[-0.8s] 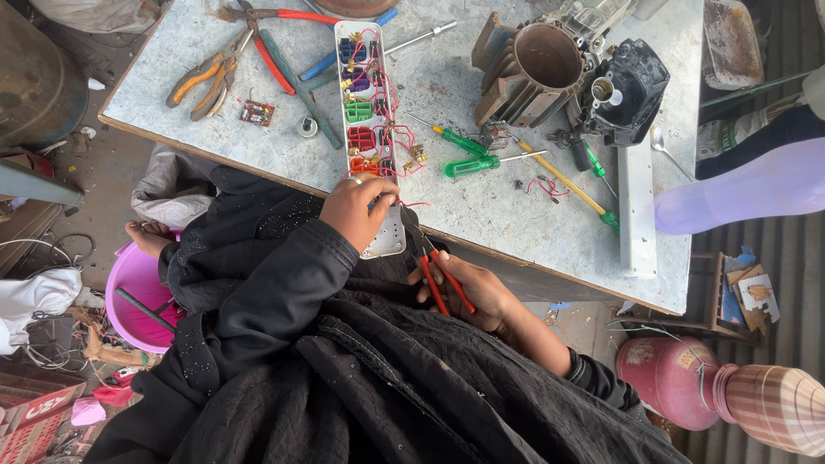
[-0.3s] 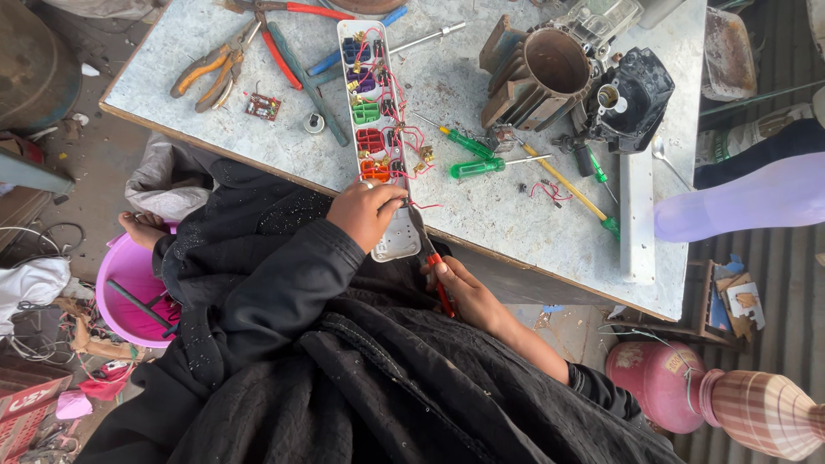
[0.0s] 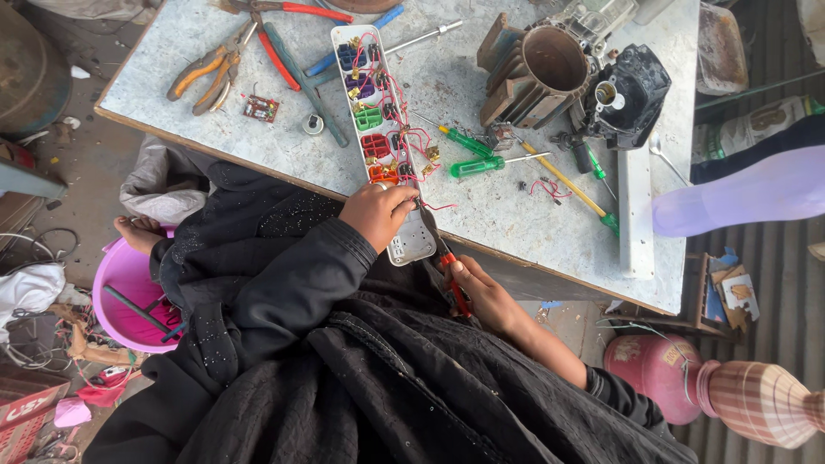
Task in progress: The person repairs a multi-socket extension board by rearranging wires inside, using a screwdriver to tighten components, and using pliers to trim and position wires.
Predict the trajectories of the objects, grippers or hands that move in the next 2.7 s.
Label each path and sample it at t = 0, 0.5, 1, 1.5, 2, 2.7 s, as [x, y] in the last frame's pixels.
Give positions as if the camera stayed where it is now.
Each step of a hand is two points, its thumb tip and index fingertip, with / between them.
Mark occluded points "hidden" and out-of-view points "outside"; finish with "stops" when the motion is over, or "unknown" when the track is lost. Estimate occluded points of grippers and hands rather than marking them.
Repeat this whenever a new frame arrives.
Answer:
red-handled cutting pliers: [446, 259] [452, 261] [454, 258] [472, 261] [450, 262] [447, 253]
left hand: [413, 205]/[414, 193] [413, 209]/[413, 197] [412, 210]/[415, 197] [431, 207]/[429, 202] [429, 194]/[422, 191] [429, 198]/[426, 194]
right hand: [459, 262]/[439, 267] [466, 262]/[449, 274] [458, 270]/[454, 281] [488, 265]/[471, 284] [448, 288]/[450, 268] [441, 281]/[462, 264]

